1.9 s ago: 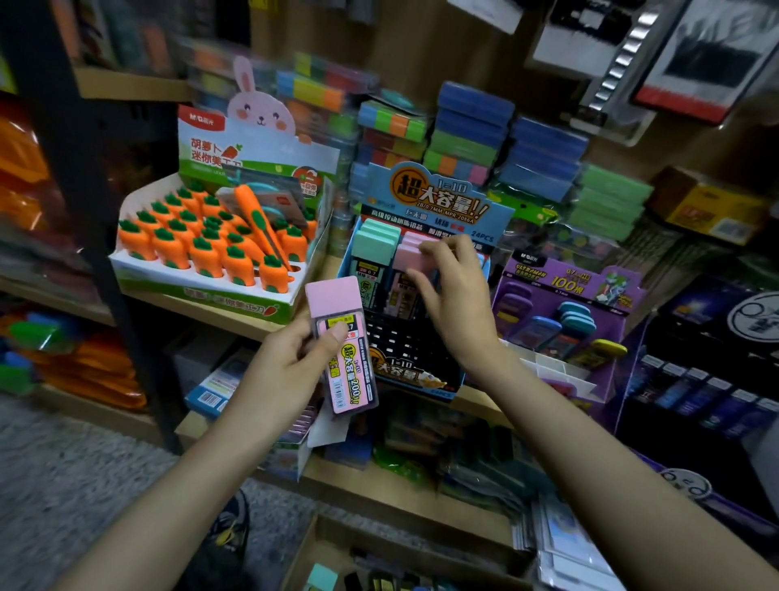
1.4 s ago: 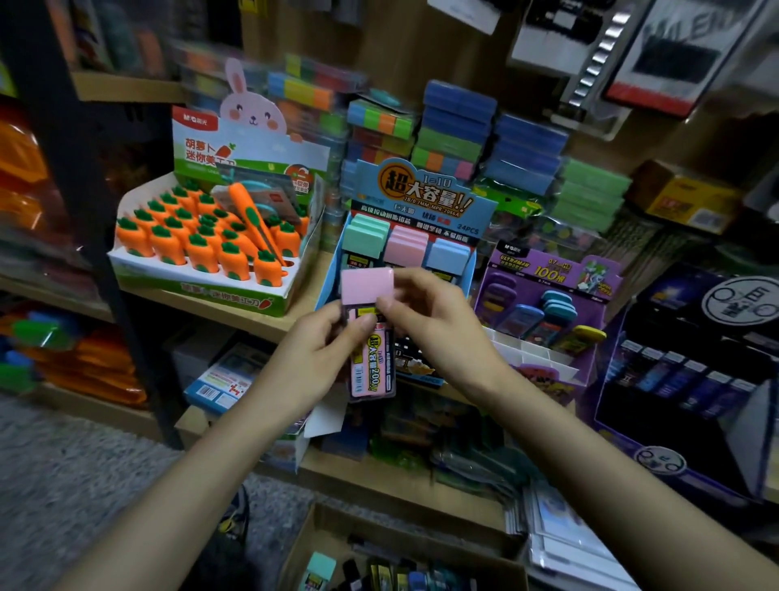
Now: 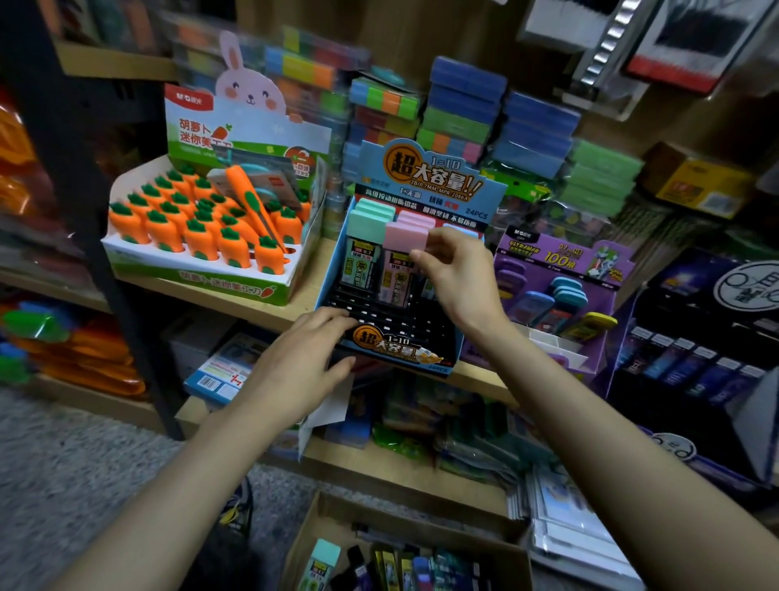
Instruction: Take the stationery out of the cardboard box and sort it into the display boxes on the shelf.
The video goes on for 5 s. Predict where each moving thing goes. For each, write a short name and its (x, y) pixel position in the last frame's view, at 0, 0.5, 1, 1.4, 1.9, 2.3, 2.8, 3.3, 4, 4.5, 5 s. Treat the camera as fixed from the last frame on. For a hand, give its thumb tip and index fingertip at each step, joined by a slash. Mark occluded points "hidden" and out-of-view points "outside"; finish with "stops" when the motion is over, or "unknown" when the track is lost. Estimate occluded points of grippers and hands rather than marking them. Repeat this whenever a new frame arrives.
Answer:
blue lead case with red label: hidden hidden (425, 589) (425, 589) outside outside outside outside (594, 484) (614, 313) (541, 287)
yellow cartoon lead case: hidden hidden (409, 589) (409, 589) (403, 589) outside (426, 585) (468, 579) (577, 463) (519, 325) (494, 335)
pink pencil lead case: hidden hidden hidden hidden hidden hidden outside outside (551, 492) (501, 364) (471, 374)
yellow cartoon lead case: hidden hidden (391, 581) (391, 581) (386, 579) outside outside hidden hidden hidden hidden
left hand: (359, 349)/(362, 305) (359, 351)/(364, 324) outside outside outside outside outside/(389, 576) (477, 584)/(471, 566) (586, 469)/(577, 455) (522, 327)/(525, 325) (496, 340)/(489, 327)
right hand: (413, 251)/(413, 240) (419, 306)/(430, 297) outside outside outside outside outside outside/(467, 570) (624, 454)/(628, 426) (635, 298)/(653, 293) (553, 274)/(569, 251)

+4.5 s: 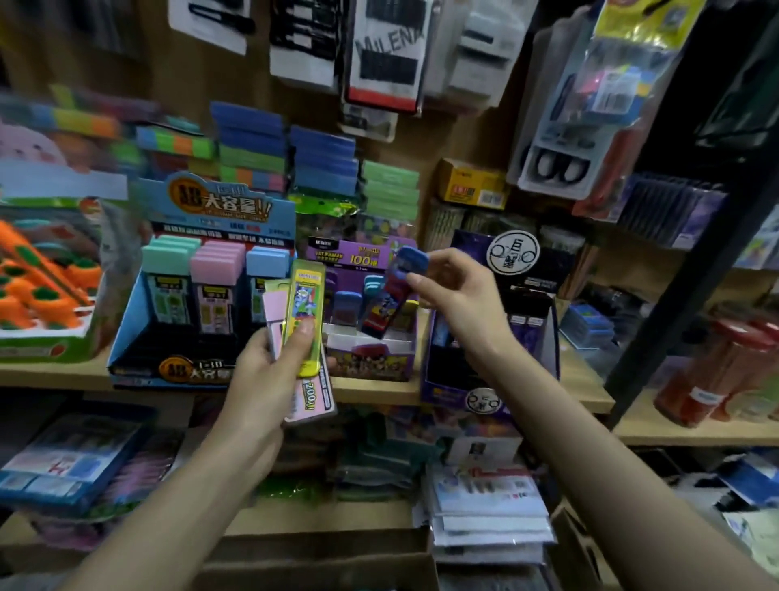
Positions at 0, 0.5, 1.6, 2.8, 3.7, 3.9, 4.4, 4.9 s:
blue lead case with red label: (393, 292) (350, 287) (348, 299) stops
yellow cartoon lead case: (303, 318) (269, 330) (289, 362) (416, 296) (402, 307) stops
pink pencil lead case: (298, 359) (261, 375) (235, 390) (320, 389) (313, 395) (312, 400) (279, 287) (208, 296)
yellow cartoon lead case: hidden hidden hidden hidden hidden (291, 346) (105, 356) (26, 373)
yellow cartoon lead case: hidden hidden hidden hidden hidden (283, 347) (101, 343) (33, 359)
left hand: (308, 320)/(317, 319) (267, 334)/(275, 327) (259, 359)/(256, 348) (334, 356)/(339, 350) (336, 367)/(333, 355) (320, 364)/(318, 352) (118, 324)/(137, 323) (46, 340)/(70, 334)
right hand: (406, 277)/(414, 269) (357, 273)/(366, 251) (329, 355)/(338, 371) (435, 284)/(436, 280) (317, 319)/(338, 341) (317, 344)/(325, 359) (292, 246)/(299, 255) (191, 269)/(208, 260)

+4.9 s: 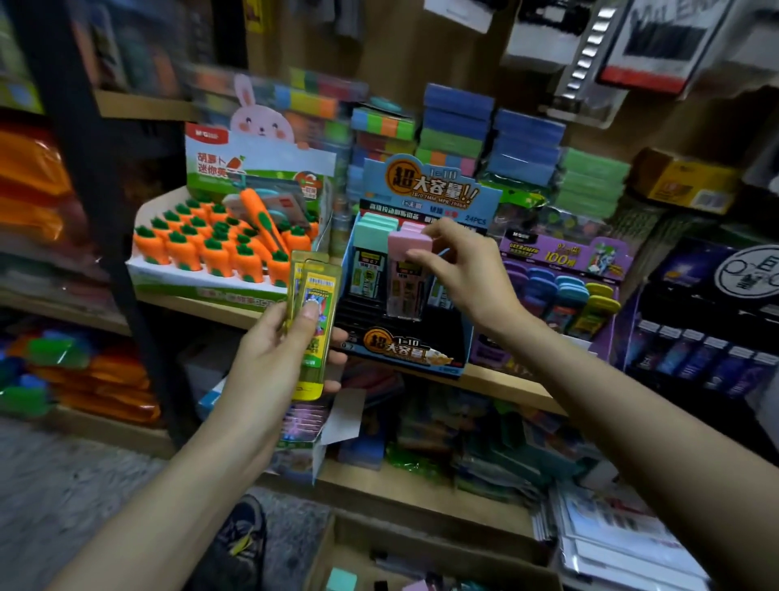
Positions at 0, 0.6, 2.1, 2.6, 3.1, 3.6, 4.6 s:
yellow cartoon lead case: (313, 329) (349, 342) (683, 318) (630, 317) (647, 315) hidden hidden
yellow cartoon lead case: (298, 314) (334, 323) (564, 357) (557, 355) (616, 301) (596, 327) (600, 336)
left hand: (312, 301)/(327, 298) (352, 315)/(364, 310) (566, 331)/(577, 331) (560, 332)/(567, 327) (612, 292)/(620, 280) (595, 327)/(591, 309) outside
right hand: (407, 250)/(418, 242) (417, 243)/(427, 233) (666, 273)/(669, 254) (627, 295)/(626, 284) (644, 309)/(628, 284) (672, 390)/(656, 381) outside

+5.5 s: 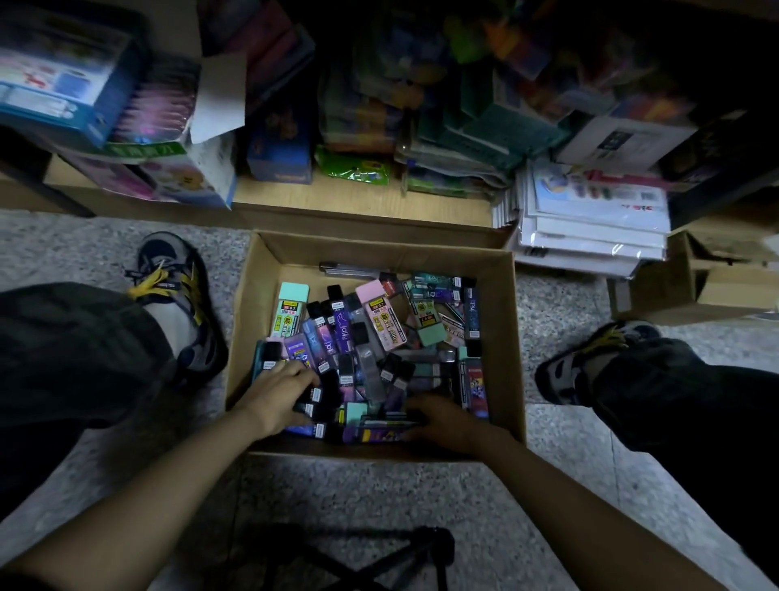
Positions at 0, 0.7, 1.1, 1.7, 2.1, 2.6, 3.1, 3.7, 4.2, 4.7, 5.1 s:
purple cartoon lead case: (387, 433) (422, 325) (417, 295) (435, 273) (583, 138) hidden hidden outside hidden outside outside
mint green pencil lead case: hidden (434, 358) (411, 330) (405, 292) (419, 175) outside outside hidden hidden outside hidden
light blue pencil lead case: hidden hidden (404, 358) (401, 330) (401, 239) outside outside outside outside outside hidden
bunch of slim black-capped teal lead tubes: (304, 392) (323, 361) (362, 341) (363, 310) (344, 207) outside outside hidden hidden outside hidden
left hand: (315, 415)/(320, 373) (339, 377)/(328, 347) (384, 330)/(359, 313) (406, 300)/(403, 286) (414, 190)/(405, 172) outside unknown
right hand: (401, 432)/(399, 408) (425, 353)/(429, 350) (412, 320)/(404, 319) (432, 290)/(403, 283) (567, 179)/(543, 165) outside unknown

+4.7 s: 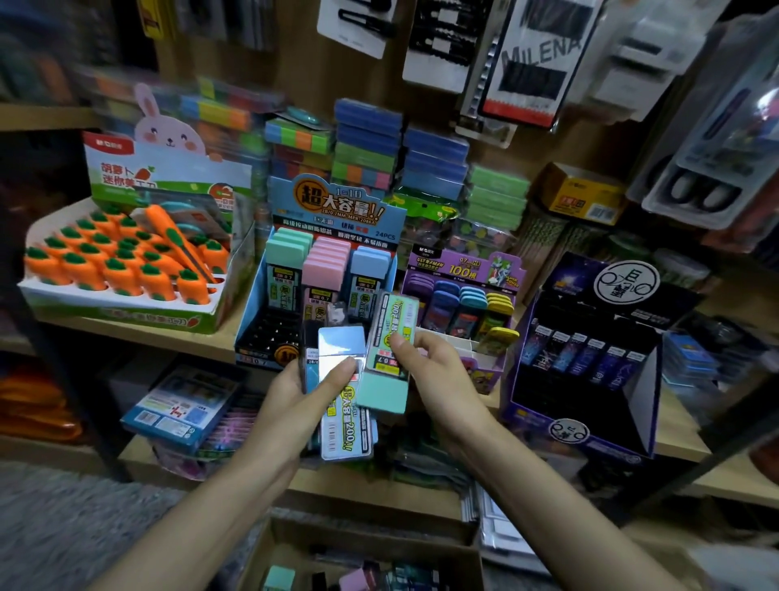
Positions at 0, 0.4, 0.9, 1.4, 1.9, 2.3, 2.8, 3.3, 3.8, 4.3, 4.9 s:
mint green pencil lead case: (389, 352) (357, 297) (284, 261) (278, 275) stops
light blue pencil lead case: (344, 392) (246, 348) (147, 350) (163, 353) (170, 352) (187, 351) (286, 374) (398, 290) (363, 284) stops
slim blue-violet lead tube: hidden (215, 273) (104, 275) (122, 274) (130, 272) (149, 271) (261, 316) (306, 333) (263, 323) (271, 324) (342, 358)
light blue pencil lead case: hidden hidden hidden hidden hidden hidden hidden (316, 361) (274, 354) (279, 354) (339, 389)
bunch of slim black-capped teal lead tubes: (310, 375) (197, 335) (80, 338) (101, 343) (110, 341) (129, 341) (237, 355) (276, 351) (234, 343) (240, 345) (306, 367)
left hand: (351, 365)/(352, 352) (242, 320)/(246, 317) (134, 319)/(138, 311) (150, 321)/(152, 311) (160, 322)/(162, 311) (175, 323)/(182, 309) (274, 342)/(285, 331) (309, 332)/(309, 321) (268, 325)/(269, 313) (274, 329)/(275, 316) (342, 359)/(339, 348)
right hand: (389, 334)/(377, 341) (340, 293)/(337, 283) (275, 245)/(292, 227) (267, 263)/(278, 242) (268, 263)/(279, 235) (272, 249)/(286, 242) (298, 328)/(302, 346) (421, 256)/(425, 254) (371, 266)/(381, 252) (374, 277)/(377, 259) (347, 307)/(353, 331)

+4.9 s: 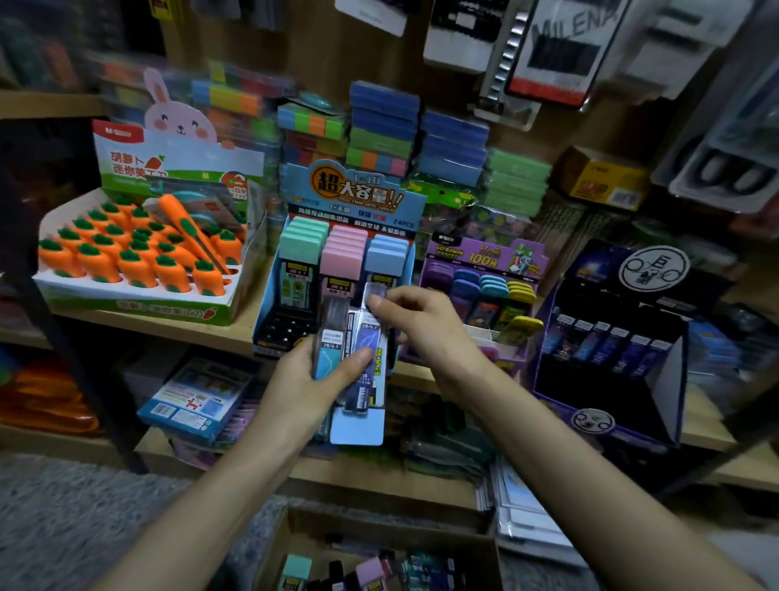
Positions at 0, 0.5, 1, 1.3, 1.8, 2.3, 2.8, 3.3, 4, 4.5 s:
slim blue-violet lead tube: (364, 349) (588, 335) (605, 343) (597, 347) hidden hidden hidden hidden hidden hidden
light blue pencil lead case: (363, 380) (431, 373) (475, 382) (480, 386) (487, 395) (450, 359) (391, 288) (376, 276) (380, 288) (380, 288)
bunch of slim black-capped teal lead tubes: (329, 358) (404, 356) (455, 363) (461, 366) (464, 377) (394, 355) (259, 348) (251, 359) (287, 357) (418, 398)
left hand: (365, 350)/(361, 338) (436, 354)/(435, 337) (488, 363)/(483, 346) (496, 370)/(487, 350) (497, 375)/(497, 358) (428, 346)/(425, 334) (272, 310)/(285, 331) (259, 314)/(276, 333) (297, 317)/(313, 325) (443, 363)/(446, 360)
right hand: (368, 297)/(374, 321) (605, 290)/(615, 298) (622, 318)/(627, 308) (605, 322)/(613, 325) (564, 346)/(557, 369) (468, 395)/(469, 377) (408, 270)/(401, 244) (387, 260)/(368, 241) (355, 284)/(348, 283) (444, 356)/(446, 352)

